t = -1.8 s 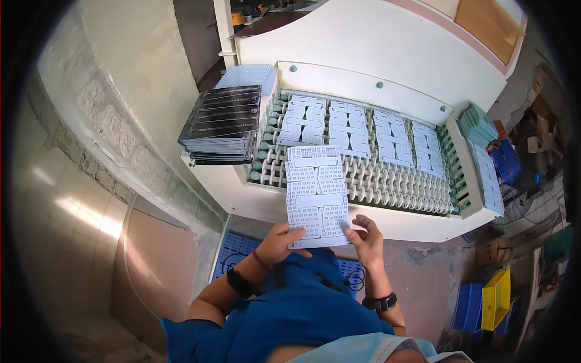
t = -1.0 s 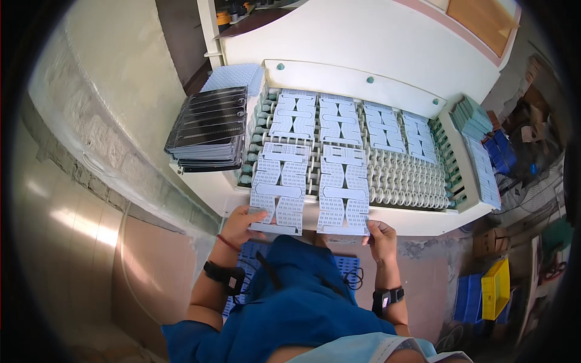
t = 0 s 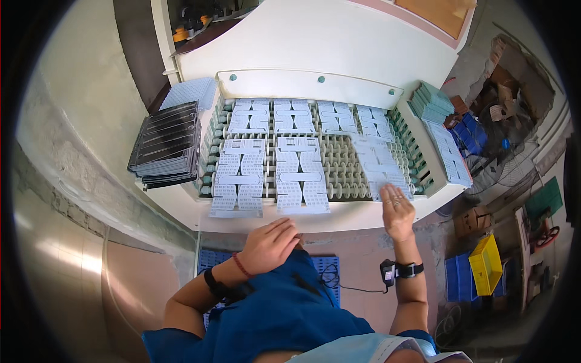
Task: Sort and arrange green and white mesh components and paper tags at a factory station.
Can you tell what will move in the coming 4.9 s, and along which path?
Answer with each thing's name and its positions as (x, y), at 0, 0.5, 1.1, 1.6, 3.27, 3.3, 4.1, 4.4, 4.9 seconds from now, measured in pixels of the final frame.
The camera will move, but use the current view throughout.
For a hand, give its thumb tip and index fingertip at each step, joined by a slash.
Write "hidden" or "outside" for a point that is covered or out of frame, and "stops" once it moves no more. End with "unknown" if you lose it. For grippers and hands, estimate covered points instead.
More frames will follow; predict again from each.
white printed panel: (379, 167) (355, 170) (351, 165) (351, 161) (328, 130) stops
white printed panel: (448, 152) (448, 152) (419, 158) (394, 163) (367, 132) stops
white printed panel: hidden hidden hidden hidden (448, 151) (448, 151) (271, 188) (248, 204) (244, 206)
left hand: (296, 243)/(296, 230) (295, 213)/(303, 198) (354, 204)/(359, 189) (349, 197)/(355, 184) (325, 244)/(334, 226) (325, 244)/(334, 226) (277, 215)/(288, 205) (241, 223)/(251, 215) (242, 232)/(255, 229)
right hand: (389, 203)/(387, 190) (436, 188)/(447, 172) (427, 196)/(425, 182) (404, 198)/(397, 181) (453, 176)/(463, 167) (453, 176)/(463, 167) (283, 235)/(306, 208) (299, 233)/(301, 226) (296, 242)/(296, 247)

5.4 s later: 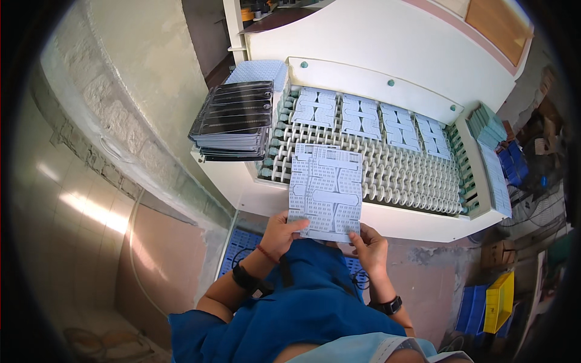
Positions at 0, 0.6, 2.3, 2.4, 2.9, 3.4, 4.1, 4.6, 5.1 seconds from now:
white printed panel: (313, 191) (304, 177) (327, 124) stops
white printed panel: hidden (355, 181) (381, 153) (381, 151) (372, 131) stops
white printed panel: (337, 196) (367, 186) (408, 125) stops
white printed panel: hidden (497, 178) (449, 173) (451, 172) (440, 132) stops
white printed panel: hidden hidden hidden hidden (494, 176) (496, 172) (359, 180) (327, 196) (305, 192)
left hand: (308, 223)/(312, 216) (290, 207)/(292, 201) (371, 218)/(374, 187) (371, 218)/(374, 185) (374, 217)/(371, 176) (371, 218)/(372, 179) (341, 210)/(352, 202) (314, 213)/(322, 208) (282, 213)/(290, 211)
right hand: (353, 236)/(357, 228) (383, 223)/(381, 220) (432, 203)/(442, 191) (433, 200)/(445, 187) (492, 205)/(506, 194) (493, 206)/(515, 186) (341, 229)/(374, 199) (359, 234)/(356, 237) (387, 247)/(383, 251)

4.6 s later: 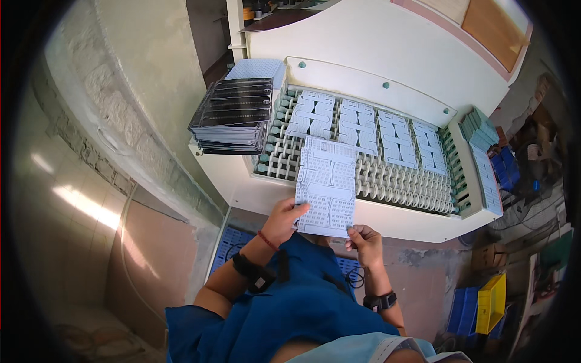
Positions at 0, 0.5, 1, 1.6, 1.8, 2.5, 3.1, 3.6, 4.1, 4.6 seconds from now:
white printed panel: (324, 188) (297, 189) (298, 174) (319, 109) stops
white printed panel: hidden (357, 198) (353, 185) (360, 173) (360, 173) (360, 167) (371, 161) (368, 143) stops
white printed panel: hidden (364, 191) (375, 186) (442, 174) stops
white printed panel: hidden hidden (488, 179) (488, 179) (488, 179) (453, 181) (431, 141) stops
white printed panel: hidden hidden hidden hidden hidden hidden (486, 176) (486, 178) (457, 182) (318, 178)
left hand: (308, 208)/(316, 204) (277, 209)/(284, 207) (267, 186)/(283, 188) (295, 229)/(298, 235) (323, 237)/(323, 229) (342, 206)/(354, 195) (345, 214)/(353, 197) (335, 222)/(342, 206) (360, 243)/(369, 223) (309, 211)/(319, 198)
right hand: (352, 231)/(349, 234) (380, 244)/(376, 248) (384, 232)/(382, 228) (426, 226)/(428, 225) (473, 216)/(487, 208) (454, 218)/(456, 205) (477, 203)/(503, 190) (483, 204)/(498, 195) (451, 242)/(463, 211) (328, 242)/(353, 204)

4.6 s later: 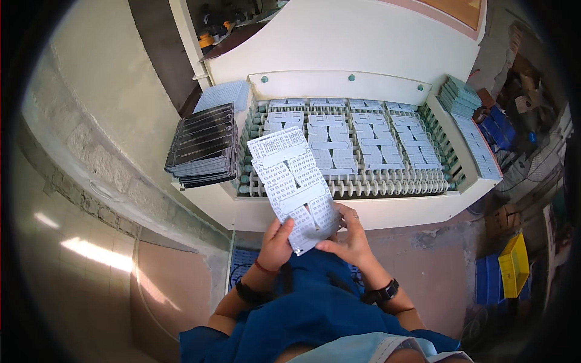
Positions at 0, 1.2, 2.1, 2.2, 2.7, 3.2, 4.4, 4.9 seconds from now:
white printed panel: (294, 190) (297, 206) (279, 193) (280, 190) (296, 145) stops
white printed panel: hidden hidden (336, 192) (336, 190) (336, 177) (336, 177) (346, 159) (342, 146)
white printed panel: hidden hidden (333, 194) (334, 192) (388, 186) (386, 141) stops
left hand: (293, 223)/(301, 208) (278, 242)/(294, 237) (259, 223)/(273, 220) (260, 221)/(273, 218) (237, 222)/(239, 214) (328, 232)/(330, 212) (333, 212)/(338, 191) (329, 225)/(331, 206)
right hand: (318, 249)/(336, 207) (333, 246)/(330, 246) (371, 227)/(366, 232) (371, 226)/(365, 227) (418, 220)/(415, 216) (473, 185)/(487, 173) (473, 173)/(496, 156) (474, 173)/(496, 156)

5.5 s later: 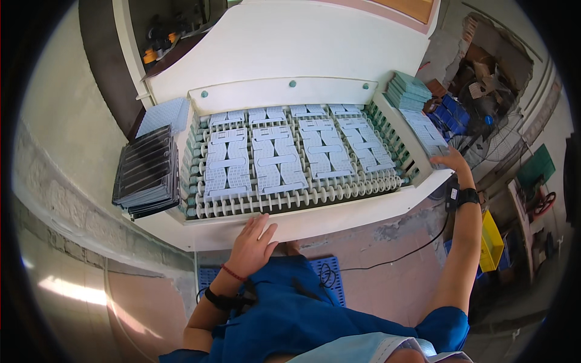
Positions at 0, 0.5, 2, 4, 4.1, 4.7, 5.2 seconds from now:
white printed panel: (428, 137) (429, 134) (242, 225) (225, 182) stops
white printed panel: hidden hidden hidden (277, 180) (277, 180) (282, 173) (274, 161)
white printed panel: hidden hidden (419, 143) (414, 153) (385, 160) (356, 145) (356, 145)
left hand: (276, 245)/(275, 229) (276, 247)/(276, 233) (240, 247)/(246, 239) (281, 225)/(290, 208) (282, 221)/(293, 205) (291, 224)/(294, 204) (286, 240)/(286, 221)
right hand: (434, 163)/(447, 150) (433, 167)/(460, 147) (297, 247)/(295, 251) (419, 183)/(416, 172) (394, 190)/(389, 176) (420, 164)/(441, 139) (428, 166)/(443, 144)

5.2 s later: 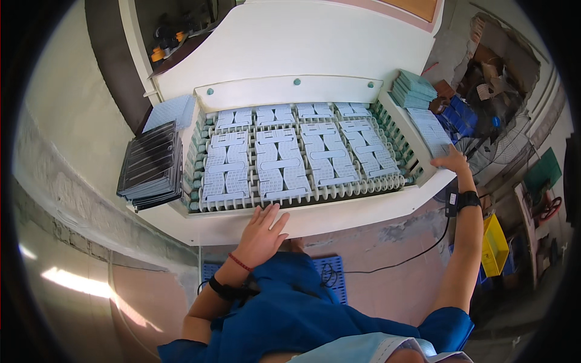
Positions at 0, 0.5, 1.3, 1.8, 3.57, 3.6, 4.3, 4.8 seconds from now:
white printed panel: (432, 134) (395, 141) (254, 194) (256, 200) (228, 213) (226, 212) (225, 190) (225, 190)
white printed panel: hidden hidden hidden hidden (262, 210) (265, 208) (274, 187) (281, 179)
white printed panel: hidden hidden hidden hidden hidden hidden (307, 189) (323, 171)
white printed panel: hidden hidden (261, 201) (265, 208) (278, 211) (282, 210) (328, 196) (350, 178)
left hand: (286, 236)/(287, 217) (294, 247)/(294, 226) (243, 223)/(250, 211) (247, 230)/(252, 218) (236, 238)/(238, 227) (233, 237)/(235, 227) (207, 232)/(198, 224) (294, 238)/(291, 225)
right hand: (434, 167)/(451, 146) (392, 200)/(417, 166) (293, 232)/(293, 219) (298, 241)/(297, 238) (308, 243)/(307, 239) (311, 243)/(309, 239) (357, 225)/(353, 222) (368, 209)/(366, 205)

